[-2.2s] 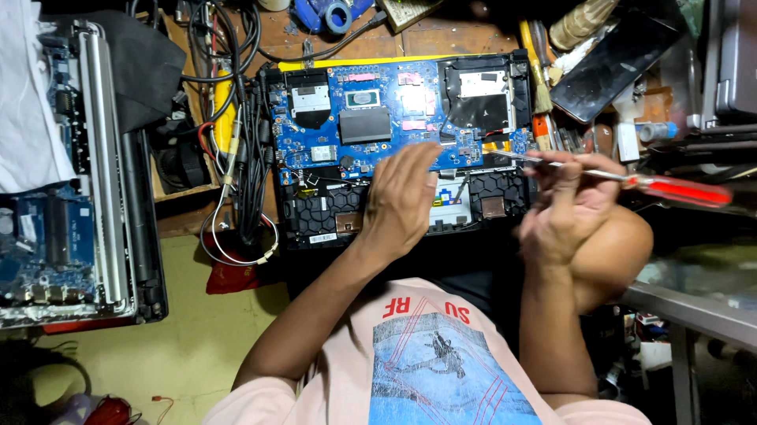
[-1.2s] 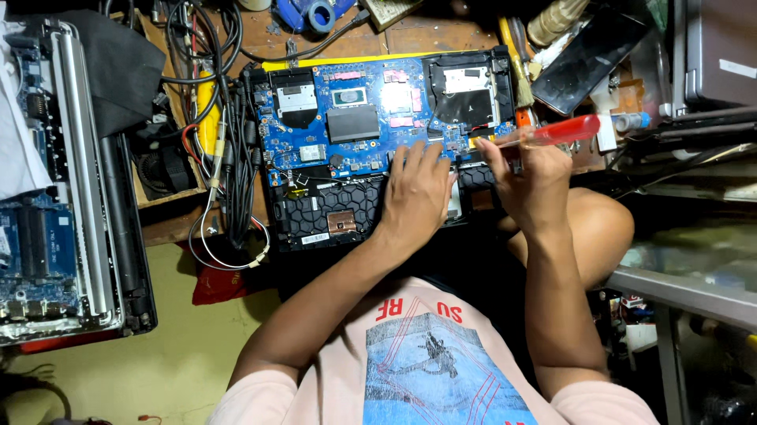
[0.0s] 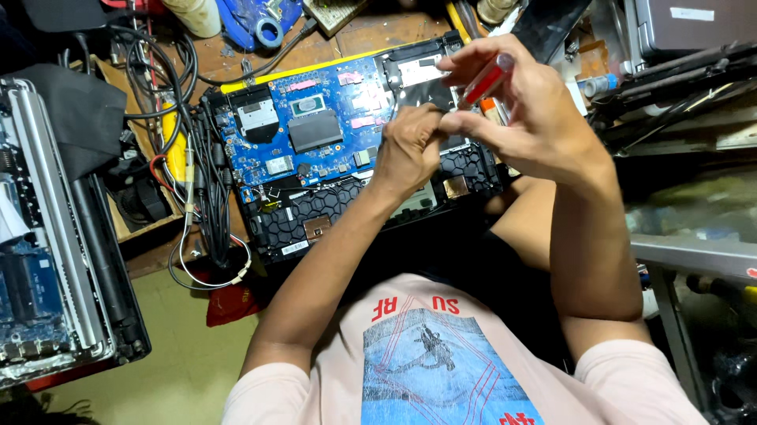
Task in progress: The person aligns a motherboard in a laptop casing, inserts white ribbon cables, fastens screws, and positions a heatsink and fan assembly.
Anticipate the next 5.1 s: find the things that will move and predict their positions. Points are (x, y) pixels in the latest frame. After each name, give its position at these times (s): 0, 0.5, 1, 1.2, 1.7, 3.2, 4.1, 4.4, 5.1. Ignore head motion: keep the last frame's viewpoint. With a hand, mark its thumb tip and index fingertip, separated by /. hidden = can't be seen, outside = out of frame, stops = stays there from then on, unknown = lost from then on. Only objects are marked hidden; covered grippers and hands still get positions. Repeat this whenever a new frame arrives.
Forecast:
red-handled screwdriver: (473, 94) (484, 107) (505, 80) (504, 92) (510, 101) (501, 116) (486, 78) (471, 75) (448, 62)
left hand: (439, 127)/(447, 138) (437, 139)/(451, 129) (412, 139)/(401, 111) (409, 138)/(400, 117) (410, 138)/(412, 131) (401, 140)/(404, 145) (377, 156)/(382, 121) (375, 151)/(382, 121) (412, 101)/(422, 108)
right hand: (447, 125)/(460, 57) (447, 99)/(453, 105) (445, 108)/(447, 96) (452, 111)/(453, 107) (458, 117)/(459, 114) (464, 120)/(464, 121) (422, 97)/(435, 100) (413, 100)/(424, 104) (423, 96)/(441, 107)

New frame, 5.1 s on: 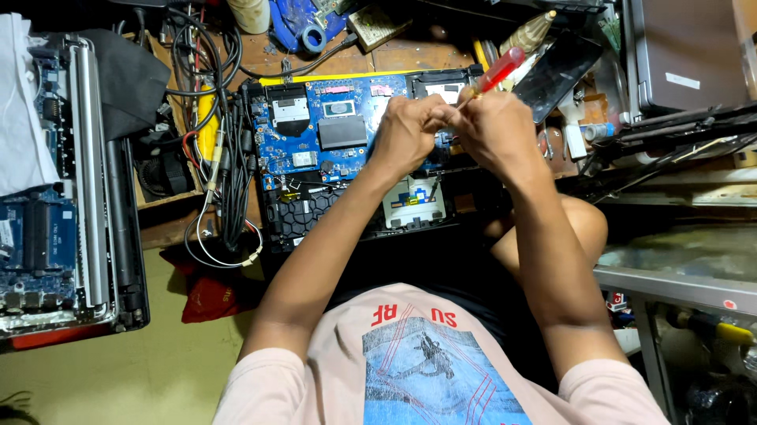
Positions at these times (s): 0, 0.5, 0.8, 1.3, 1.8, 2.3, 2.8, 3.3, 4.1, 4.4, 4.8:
red-handled screwdriver: (479, 87) (481, 83) (488, 76) (480, 78) (502, 84) (537, 157) (532, 160) (529, 158) (536, 173) (536, 179) (536, 179)
left hand: (441, 118)/(450, 124) (455, 130)/(460, 112) (446, 108)/(457, 119) (444, 112)/(458, 119) (448, 129)/(457, 101) (425, 171)/(447, 160) (438, 179)/(441, 161) (437, 181)/(440, 172) (415, 160)/(412, 160) (417, 165)/(416, 162) (416, 166)/(415, 163)
right hand: (453, 114)/(467, 126) (470, 69)/(503, 59) (460, 71)/(491, 55) (480, 77)/(481, 55) (491, 82)/(505, 65) (494, 162)/(496, 155) (498, 161)/(499, 160) (495, 161)/(496, 161) (502, 163)/(503, 165) (498, 166)/(502, 170) (493, 167)/(498, 173)

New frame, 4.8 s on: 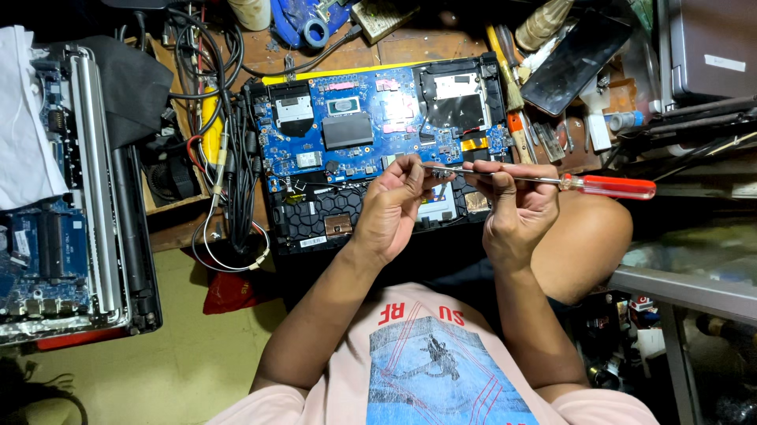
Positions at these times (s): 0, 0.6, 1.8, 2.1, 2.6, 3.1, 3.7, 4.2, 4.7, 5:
red-handled screwdriver: (549, 181) (538, 146) (442, 99) (441, 106) (442, 97) (430, 93) (478, 120) (438, 146) (435, 147) (434, 156)
left hand: (420, 167)/(420, 163) (391, 172)/(397, 159) (416, 128)/(430, 140) (451, 138)/(434, 114) (421, 132)/(440, 119) (424, 121)/(434, 121) (418, 153)/(420, 123) (356, 188)/(344, 166) (345, 182)/(340, 178) (343, 180)/(339, 180)
right hand: (502, 168)/(507, 174) (477, 138)/(481, 142) (423, 112)/(427, 67) (421, 98)/(460, 97) (439, 96)/(443, 76) (419, 98)/(428, 64) (478, 116)/(490, 101) (390, 155)/(389, 152) (389, 158)/(390, 155) (385, 162)/(387, 162)

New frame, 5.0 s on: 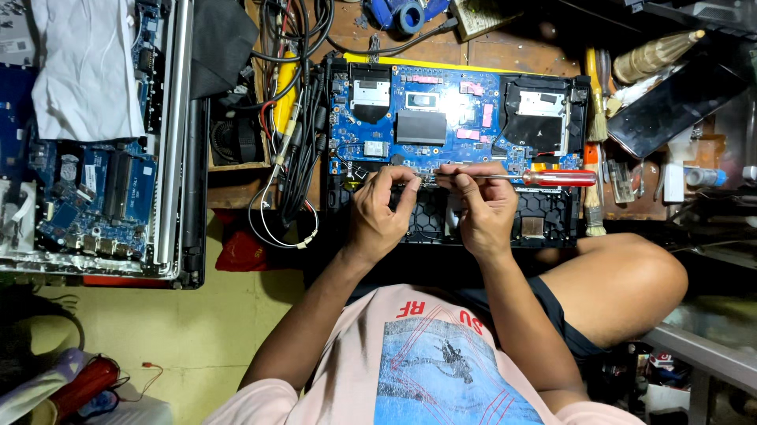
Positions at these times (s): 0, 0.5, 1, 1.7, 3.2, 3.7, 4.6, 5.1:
red-handled screwdriver: (516, 177) (517, 172) (513, 171) (516, 176) (372, 37) (355, 34) (344, 23) (313, 28)
left hand: (417, 182)/(412, 180) (415, 184)/(417, 177) (408, 184)/(410, 185) (407, 180)/(414, 183) (312, 127)/(321, 88) (323, 131)/(319, 82) (316, 130)/(319, 82) (314, 130)/(322, 86)
right hand: (462, 171)/(463, 171) (468, 169)/(467, 167) (462, 173)/(460, 172) (473, 173)/(470, 172) (348, 62)/(346, 74) (339, 55)/(322, 52) (332, 44)/outside (292, 33)/outside

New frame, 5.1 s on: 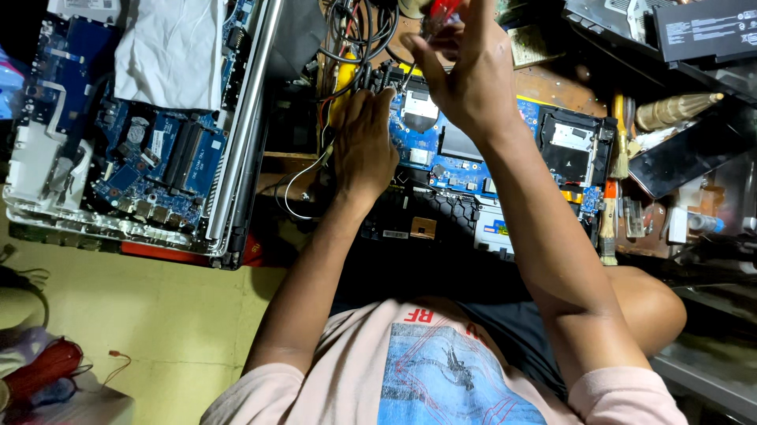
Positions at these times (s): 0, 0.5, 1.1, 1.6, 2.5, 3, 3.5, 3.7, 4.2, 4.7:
red-handled screwdriver: (426, 38) (421, 34) (573, 168) (548, 209) (574, 207) (580, 212) (580, 213) (582, 216) (580, 219) (580, 225)
left hand: (374, 131)/(392, 91) (373, 141)/(392, 93) (388, 137)/(406, 122) (490, 221)/(492, 208) (497, 231)/(507, 224) (496, 225)/(504, 212) (493, 222)/(500, 211) (495, 225)/(502, 211) (493, 224)/(495, 224) (484, 222)/(483, 223)
right hand: (404, 39)/outside (417, 25)/(431, 15) (564, 160)/(626, 140) (567, 202)/(617, 196) (531, 216)/(549, 202) (544, 213)/(555, 212) (545, 212)/(556, 213) (546, 214)/(557, 214) (538, 215)/(551, 217) (533, 216)/(547, 218)

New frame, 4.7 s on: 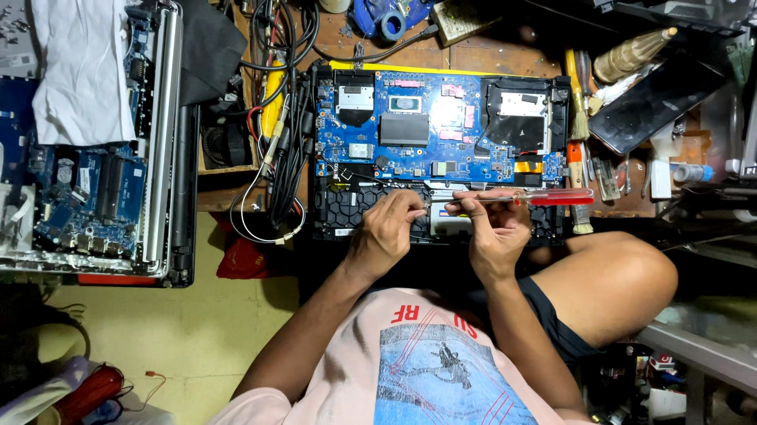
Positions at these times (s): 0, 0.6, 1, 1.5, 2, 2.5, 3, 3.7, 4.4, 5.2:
red-handled screwdriver: (515, 198) (525, 209) (526, 210) (521, 211) (519, 213) (509, 218) (490, 204) (440, 157) (391, 144) (364, 145)
left hand: (423, 209)/(421, 211) (396, 197)/(403, 210) (399, 198)/(405, 210) (399, 199)/(405, 210) (395, 198)/(403, 211) (388, 200)/(396, 214) (370, 205)/(380, 219) (342, 198)/(346, 186) (383, 158)/(381, 162) (361, 169)/(379, 165)
right hand: (466, 196)/(480, 196) (489, 204)/(505, 205) (492, 204)/(507, 204) (483, 205)/(498, 205) (483, 206)/(498, 207) (468, 209)/(487, 210) (443, 204)/(460, 204) (403, 164)/(410, 166) (380, 163)/(382, 165) (354, 158)/(348, 96)

